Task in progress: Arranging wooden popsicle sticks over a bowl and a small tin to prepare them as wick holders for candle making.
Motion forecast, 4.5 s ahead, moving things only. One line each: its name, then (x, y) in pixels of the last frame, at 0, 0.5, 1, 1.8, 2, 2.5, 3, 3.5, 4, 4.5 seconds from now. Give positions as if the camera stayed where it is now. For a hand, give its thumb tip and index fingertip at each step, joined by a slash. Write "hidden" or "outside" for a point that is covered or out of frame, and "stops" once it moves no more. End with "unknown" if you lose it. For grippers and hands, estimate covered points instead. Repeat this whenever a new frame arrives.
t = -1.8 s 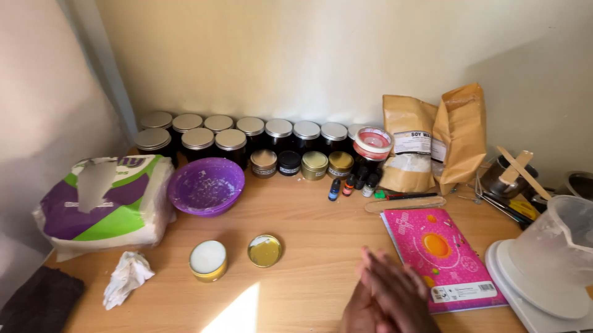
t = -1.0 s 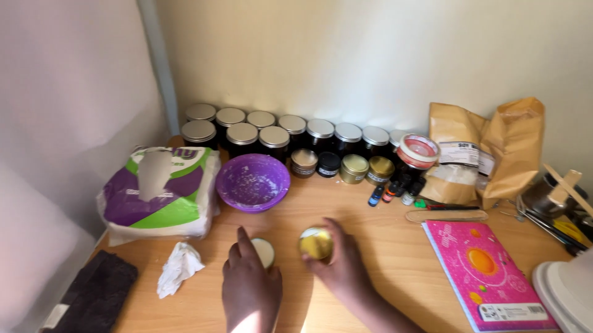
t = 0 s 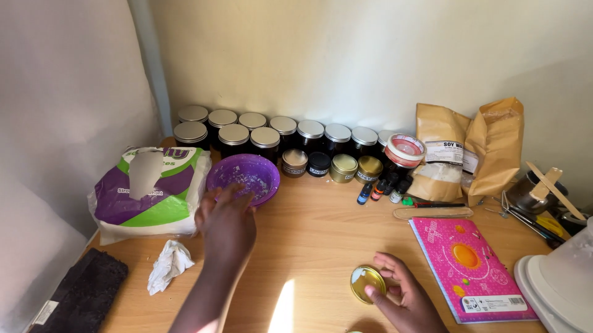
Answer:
gold tin lid: (368, 283) (369, 285) (369, 285) (369, 285) (369, 285) (369, 285) (369, 285) (361, 288) (365, 282) (338, 286)
purple plastic bowl: (244, 180) (244, 182) (245, 181) (320, 215) (332, 225) (328, 224) (321, 211) stops
left hand: (248, 211)/(254, 195) (243, 203)/(219, 187) (242, 196)/(211, 185) (314, 245)/(282, 213) (312, 251)/(286, 235) (295, 233)/(290, 226) (279, 244)/(250, 234) (295, 253)/(304, 245) (342, 301)/(336, 253) (348, 304)/(342, 262)
right hand: (368, 289)/(374, 257) (336, 210)/(332, 205) (277, 181)/(274, 173) (353, 212)/(351, 205) (375, 227)/(369, 216) (365, 228)/(366, 222) (386, 233)/(380, 231) (363, 311)/(355, 261) (385, 299)/(365, 250) (403, 251)/(401, 236)

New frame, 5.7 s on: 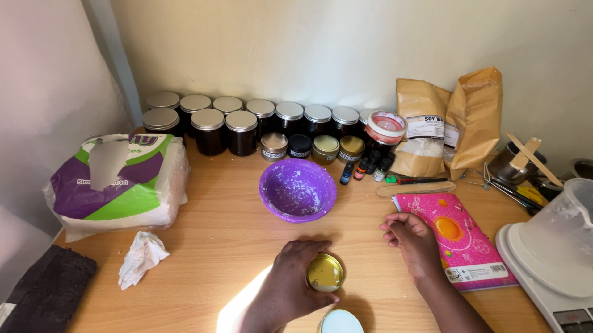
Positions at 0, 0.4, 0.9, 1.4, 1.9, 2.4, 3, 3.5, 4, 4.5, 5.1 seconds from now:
gold tin lid: (324, 273) (327, 274) (300, 286) (283, 289) (288, 285) (325, 274) (323, 277) stops
wooden popsicle stick: (535, 159) (535, 159) (535, 159) (553, 152) (567, 122) (562, 101) (360, 168) (312, 202) (306, 199) (307, 198) (351, 217)
left hand: (337, 303)/(331, 245) (340, 303)/(333, 248) (293, 286)/(300, 261) (274, 290)/(279, 264) (280, 285)/(285, 259) (334, 280)/(327, 242) (333, 276)/(320, 247) (322, 264)/(324, 258) (316, 256)/(316, 255) (316, 257)/(318, 256) (322, 263)/(324, 255)
right hand: (391, 223)/(388, 218) (502, 144)/(502, 146) (545, 162)/(557, 164) (534, 170)/(553, 174) (547, 145)/(561, 143) (501, 134)/(494, 133) (368, 216)/(354, 198) (322, 253)/(311, 228) (359, 259)/(358, 249) (328, 256)/(321, 253) (327, 269)/(325, 268)

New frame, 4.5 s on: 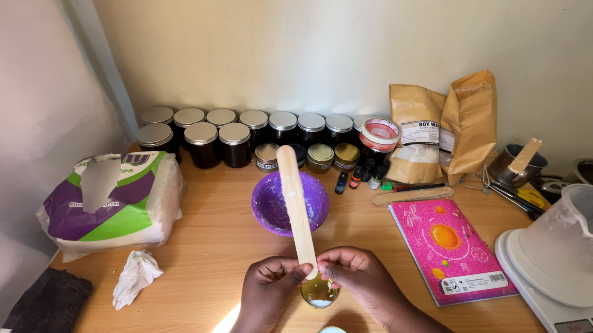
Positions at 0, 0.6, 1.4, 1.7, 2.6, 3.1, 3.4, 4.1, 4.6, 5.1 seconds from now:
pink notebook: (450, 250) (450, 250) (449, 251) (449, 265) (440, 263) stops
wooden popsicle stick: (297, 212) (341, 229) (338, 223) (338, 222) (332, 217) (329, 217) (321, 213) (308, 207) stops
wooden popsicle stick: (412, 195) (412, 195) (412, 195) (412, 195) (413, 201) (417, 186) (426, 164) (389, 187) (378, 197) (380, 200)
left hand: (310, 268)/(312, 266) (316, 273)/(318, 265) (312, 269)/(311, 264) (312, 269)/(310, 263) (308, 262)/(308, 258) (308, 262)/(306, 257) (307, 262)/(305, 258) (304, 260)/(300, 258) stops
right hand: (321, 266)/(316, 262) (322, 278)/(320, 277) (395, 230)/(410, 215) (397, 240)/(406, 238) (391, 207)/(380, 198) (408, 191)/(392, 188) (442, 167)/(436, 155) (400, 229)/(400, 218) (384, 228)/(384, 225) (380, 228)/(370, 220)

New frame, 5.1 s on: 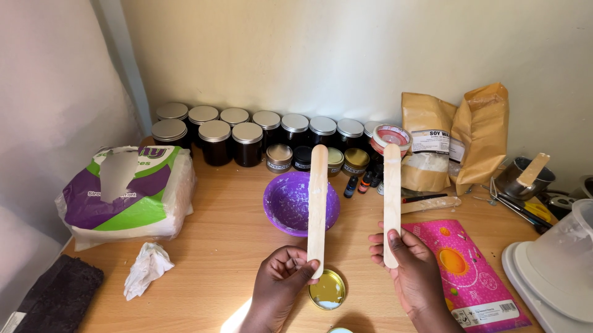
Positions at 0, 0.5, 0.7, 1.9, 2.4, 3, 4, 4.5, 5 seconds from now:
wooden popsicle stick: (317, 211) (315, 212) (305, 221) (294, 208) (294, 207) (294, 209) (279, 213) (288, 215) (282, 215)
wooden popsicle stick: (392, 205) (387, 206) (387, 215) (308, 199) stops
wooden popsicle stick: (424, 204) (424, 204) (424, 204) (424, 204) (428, 198) (430, 187) (255, 244) (298, 224) (308, 219)
wooden popsicle stick: hidden hidden hidden hidden hidden (416, 210) (416, 210) (421, 211) (428, 198)
left hand: (316, 263)/(310, 262) (316, 263)/(310, 263) (317, 268)/(309, 266) (299, 256)/(292, 259) (298, 255)/(290, 256) (298, 256)/(291, 259) (306, 257)/(301, 264) (314, 262)/(305, 270) (312, 259)/(304, 266)
right hand: (391, 233)/(380, 225) (392, 235)/(380, 220) (392, 234)/(379, 227) (402, 209)/(385, 202) (403, 213)/(391, 211) (425, 195)/(420, 187) (371, 241)/(370, 226) (417, 219)/(403, 207) (430, 200)/(423, 191)

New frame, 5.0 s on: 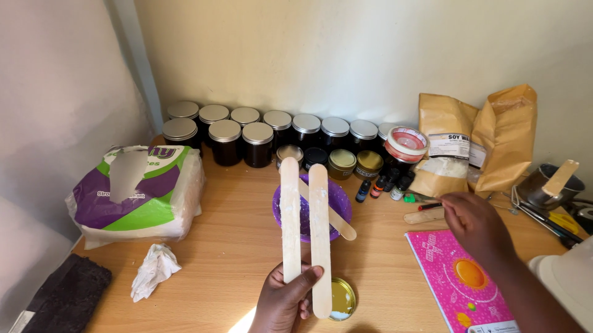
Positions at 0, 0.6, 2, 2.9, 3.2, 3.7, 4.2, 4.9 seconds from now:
wooden popsicle stick: (291, 220) (291, 219) (300, 223) (286, 214) (294, 225) (301, 220) (294, 218) (302, 227)
wooden popsicle stick: (321, 240) (319, 240) (325, 243) (367, 227) (366, 220) (397, 215) (459, 215) (440, 216)
wooden popsicle stick: (447, 207) (410, 232) (442, 211) stops
left hand: (321, 268)/(312, 274) (320, 267)/(317, 269) (329, 272)/(321, 271) (282, 249)/(313, 254) (265, 249)/(319, 254) (301, 258)/(324, 255) (277, 252)/(310, 280) (320, 267)/(321, 264)
right hand: (448, 209)/(440, 199) (404, 265)/(402, 258) (429, 223)/(428, 217) (360, 281)/(355, 272) (389, 254)/(365, 253) (386, 259)/(377, 252) (438, 238)/(435, 234) (426, 236)/(425, 231)

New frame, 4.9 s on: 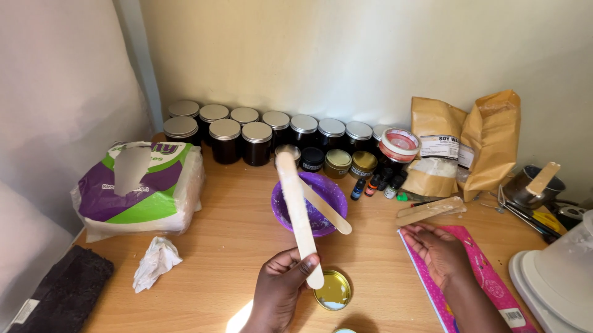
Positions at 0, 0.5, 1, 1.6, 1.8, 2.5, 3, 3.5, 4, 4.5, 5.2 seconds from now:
gold tin lid: (334, 290) (334, 290) (332, 291) (273, 257) (263, 255) (244, 259) stops
wooden popsicle stick: (299, 220) (292, 250) (387, 194) (386, 206) (382, 207) (284, 208) (282, 221) (296, 226) (293, 222) (295, 227) (301, 221)
wooden popsicle stick: (315, 200) (315, 200) (315, 200) (315, 200) (315, 200) (311, 198) (319, 187) (295, 236) (295, 232) (310, 212) (292, 231)
left hand: (316, 258)/(317, 256) (334, 281)/(330, 276) (341, 318)/(336, 263) (282, 274)/(267, 239) (271, 275)/(251, 238) (290, 225)/(306, 234) (281, 242)/(291, 242) (290, 235)/(301, 252) (287, 235)/(297, 253) (291, 238)/(300, 252) (297, 238)/(300, 257)
right hand: (416, 231)/(415, 227) (323, 292)/(313, 280) (395, 247)/(376, 255) (399, 240)/(385, 241) (399, 239)/(384, 245) (313, 213)/(326, 197) (344, 225)/(336, 215) (326, 241)/(333, 263) (334, 236)/(342, 262) (346, 217)/(354, 244) (333, 234)/(342, 261)

